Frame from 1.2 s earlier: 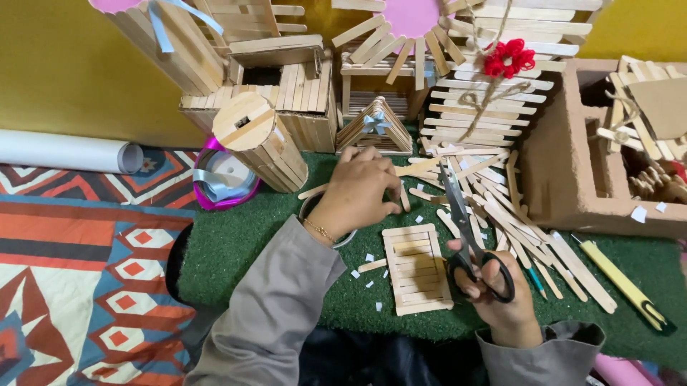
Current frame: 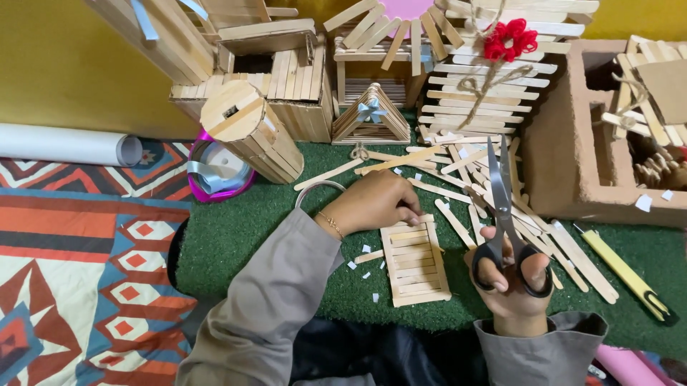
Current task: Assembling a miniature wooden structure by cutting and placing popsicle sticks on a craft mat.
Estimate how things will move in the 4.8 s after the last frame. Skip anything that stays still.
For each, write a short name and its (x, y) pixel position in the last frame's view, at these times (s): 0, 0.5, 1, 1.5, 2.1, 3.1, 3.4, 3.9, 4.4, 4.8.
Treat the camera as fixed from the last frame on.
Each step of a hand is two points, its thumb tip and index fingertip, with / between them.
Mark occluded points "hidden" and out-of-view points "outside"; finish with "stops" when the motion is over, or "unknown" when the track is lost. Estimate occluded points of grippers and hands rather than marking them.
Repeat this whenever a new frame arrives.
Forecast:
black-handled scissors: (505, 223) (505, 222) (503, 225) (459, 231) (460, 229) (476, 221) (487, 215) (494, 215) stops
short popsicle stick piece: (420, 220) (420, 218) (427, 189) (438, 193) (443, 194) (430, 190) (435, 210) (442, 239) (431, 203) (419, 220)
left hand: (410, 216)/(416, 217) (414, 221)/(416, 217) (419, 190)/(421, 188) (437, 195)/(440, 192) (440, 198)/(442, 195) (424, 194)/(427, 188) (432, 192)/(444, 195) (442, 239)/(444, 225) (415, 208)/(414, 214) (408, 218)/(416, 212)
right hand: (545, 258)/(483, 233) (544, 256)/(484, 229) (457, 256)/(470, 223) (449, 274)/(453, 230) (446, 265)/(449, 223) (459, 245)/(464, 215) (468, 237)/(476, 208) (475, 235)/(482, 207) stops

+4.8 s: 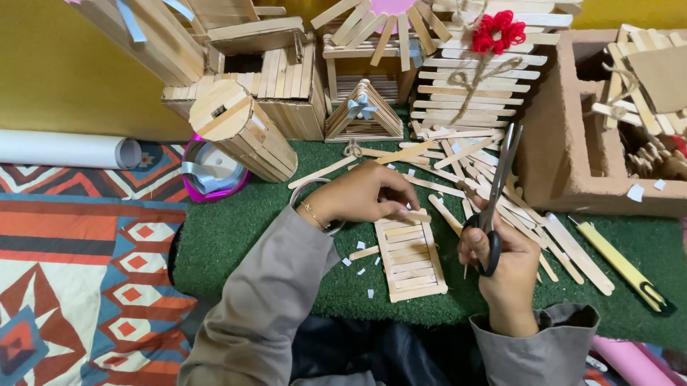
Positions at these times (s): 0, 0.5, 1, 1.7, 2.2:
black-handled scissors: (489, 210) (490, 210) (490, 210) (487, 211) (531, 259)
short popsicle stick piece: (414, 217) (414, 214) (413, 213) (412, 213) (408, 178)
left hand: (403, 214)/(412, 208) (401, 219)/(403, 214) (401, 217)/(398, 212) (398, 223)/(398, 214) (395, 181)/(399, 179)
right hand: (472, 229)/(478, 201) (472, 230)/(480, 201) (472, 230)/(479, 200) (458, 228)/(478, 199) (550, 301)/(558, 268)

